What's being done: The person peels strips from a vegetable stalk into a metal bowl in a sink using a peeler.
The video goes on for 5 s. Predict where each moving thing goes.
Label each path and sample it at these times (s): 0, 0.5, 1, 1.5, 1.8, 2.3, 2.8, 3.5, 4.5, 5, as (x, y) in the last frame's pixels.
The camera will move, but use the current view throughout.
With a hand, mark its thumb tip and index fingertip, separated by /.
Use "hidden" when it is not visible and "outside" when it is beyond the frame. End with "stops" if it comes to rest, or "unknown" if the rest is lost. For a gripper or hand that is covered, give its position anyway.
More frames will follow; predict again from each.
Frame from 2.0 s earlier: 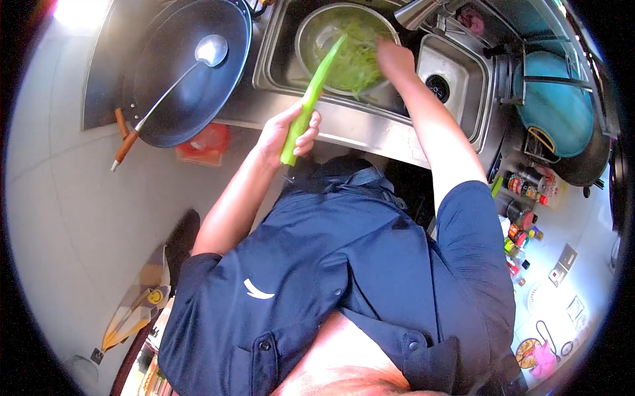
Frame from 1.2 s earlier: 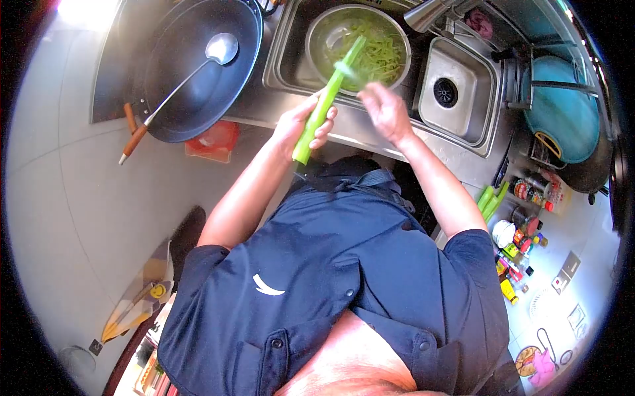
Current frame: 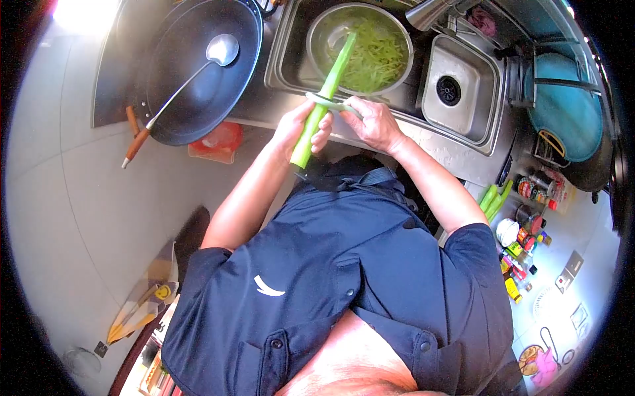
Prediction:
pale green peeler: (331, 104) (389, 39) (341, 88) (382, 46) (341, 87) (384, 44) (358, 62) (342, 81) (360, 57) (349, 77)
left hand: (315, 100)/(328, 115) (308, 109)/(332, 107) (317, 99)/(331, 107) (317, 107)/(336, 99) (320, 100)/(337, 93) (319, 102)/(334, 105) (320, 101)/(338, 101) (324, 96)/(340, 98) (320, 93)/(337, 96) (326, 98)/(337, 85)
right hand: (342, 115)/(346, 106) (390, 47)/(395, 50) (348, 101)/(351, 94) (384, 57)/(386, 60) (353, 100)/(357, 92) (385, 57)/(386, 59) (366, 75)/(369, 75) (353, 94)/(356, 90) (368, 71)/(375, 71) (360, 89)/(363, 83)

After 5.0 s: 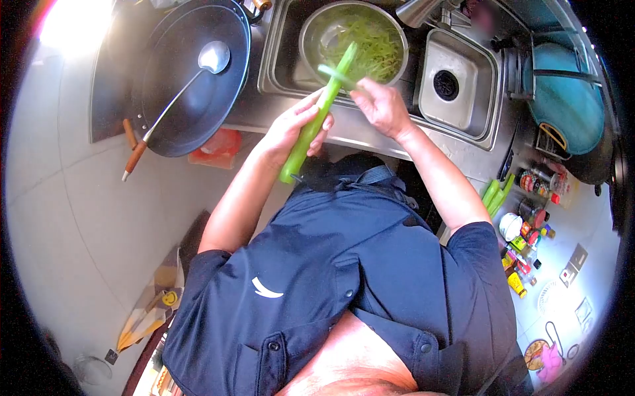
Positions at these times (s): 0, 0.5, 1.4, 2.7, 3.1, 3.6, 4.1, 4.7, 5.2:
long green vegetable stalk: (320, 112) (319, 117) (301, 119) (286, 129) (294, 126) (303, 125) (308, 118) (310, 116) (313, 115)
pale green peeler: (342, 79) (375, 48) (367, 72) (341, 101) (352, 64) (347, 66) (335, 78) (358, 60) (382, 48)
left hand: (318, 103)/(330, 88) (318, 109)/(330, 93) (298, 115)/(308, 96) (279, 125)/(291, 108) (291, 119)/(303, 102) (300, 120)/(315, 102) (308, 110)/(315, 93) (313, 114)/(318, 94) (317, 119)/(317, 95)
right hand: (353, 91)/(357, 84) (380, 64)/(376, 71) (368, 73)/(378, 80) (349, 111)/(356, 101) (354, 79)/(354, 83) (352, 78)/(355, 89) (344, 94)/(347, 98) (357, 73)/(360, 75) (370, 61)/(374, 60)

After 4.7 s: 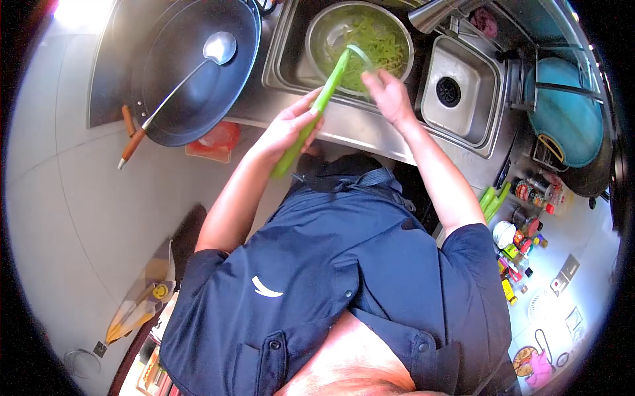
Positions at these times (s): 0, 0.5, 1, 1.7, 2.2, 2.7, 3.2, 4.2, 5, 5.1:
pale green peeler: (365, 60) (389, 50) (341, 92) (376, 57) (389, 50) (382, 59) (349, 76) (384, 55) (392, 49) (374, 57)
left hand: (318, 111)/(323, 91) (321, 116)/(322, 93) (321, 108)/(326, 96) (316, 108)/(328, 104) (319, 111)/(333, 113) (322, 107)/(323, 103) (326, 110)/(329, 99) (323, 124)/(331, 105) (320, 124)/(318, 103) (319, 122)/(317, 102)
right hand: (364, 73)/(365, 75) (377, 62)/(380, 61) (345, 104)/(350, 93) (367, 69)/(361, 78) (370, 62)/(370, 67) (377, 70)/(382, 69) (354, 92)/(358, 84) (379, 65)/(382, 73) (388, 59)/(395, 65) (375, 70)/(381, 73)

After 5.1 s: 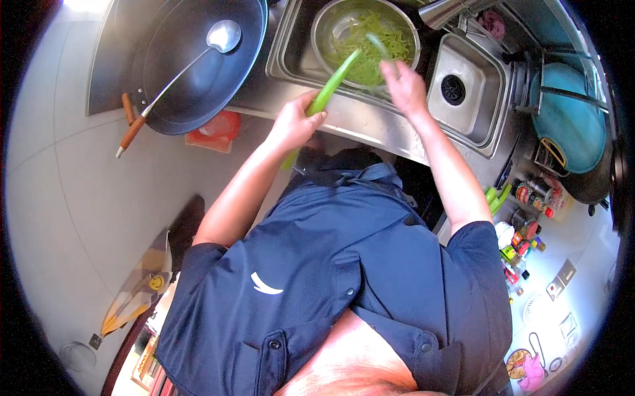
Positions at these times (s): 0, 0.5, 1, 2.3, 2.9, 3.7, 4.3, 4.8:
pale green peeler: (381, 50) (343, 75) (381, 52) (347, 78) (345, 78) (340, 84) (393, 30) (384, 45)
left hand: (323, 113)/(321, 93) (324, 108)/(322, 94) (319, 110)/(320, 97) (324, 111)/(326, 93) (321, 106)/(320, 88) (321, 103)/(318, 86) (311, 109)/(308, 92) (310, 110)/(307, 88)
right hand: (382, 64)/(388, 67) (346, 88)/(354, 91) (380, 66)/(383, 67) (353, 94)/(355, 89) (353, 91)/(358, 85) (344, 99)/(343, 94) (393, 44)/(401, 39) (380, 57)/(388, 53)

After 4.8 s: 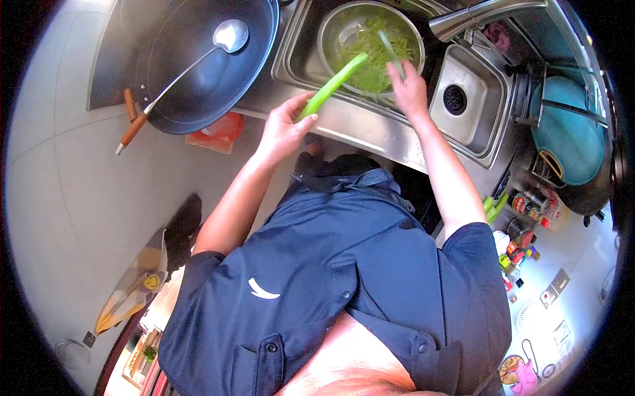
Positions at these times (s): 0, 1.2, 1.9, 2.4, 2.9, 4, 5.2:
long green vegetable stalk: (312, 107) (321, 108) (316, 111) (307, 115) (304, 118) (459, 136) (370, 108)
pale green peeler: (392, 53) (348, 91) (377, 63) (383, 86) (390, 65) (502, 170) (498, 175)
left hand: (317, 116)/(314, 94) (327, 114)/(331, 103) (320, 112)/(325, 98) (303, 116)/(315, 100) (298, 121)/(308, 104) (477, 125)/(461, 138) (404, 86)/(392, 105)
right hand: (387, 66)/(394, 62) (351, 104)/(356, 98) (371, 77)/(376, 73) (375, 100)/(386, 99) (388, 75)/(394, 74) (498, 175)/(503, 175) (502, 187)/(507, 188)

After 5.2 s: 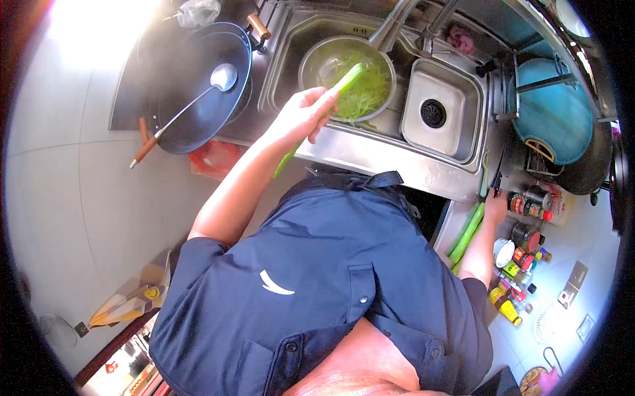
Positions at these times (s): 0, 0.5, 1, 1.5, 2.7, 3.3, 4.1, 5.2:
long green vegetable stalk: (313, 116) (309, 121) (294, 115) (295, 110) (291, 119) (312, 117) (315, 109) (337, 77)
pale green peeler: (484, 176) (484, 176) (484, 176) (484, 176) (484, 176) (484, 176) (484, 176) (407, 117)
black-handled cleaver: (502, 158) (510, 158) (461, 209) (362, 104) (403, 112) (501, 181) (498, 170) (499, 161)
left hand: (336, 92)/(333, 112) (331, 97)/(333, 109) (315, 91)/(316, 94) (317, 93)/(318, 87) (309, 95)/(314, 92) (330, 98)/(334, 96) (324, 92)/(329, 87) (334, 36)/(347, 39)
right hand: (494, 190)/(501, 190) (499, 186)/(503, 192) (461, 216)/(461, 215) (391, 157)/(387, 157) (417, 159)/(428, 153) (488, 207)/(491, 214) (492, 190)/(497, 194) (393, 121)/(385, 120)

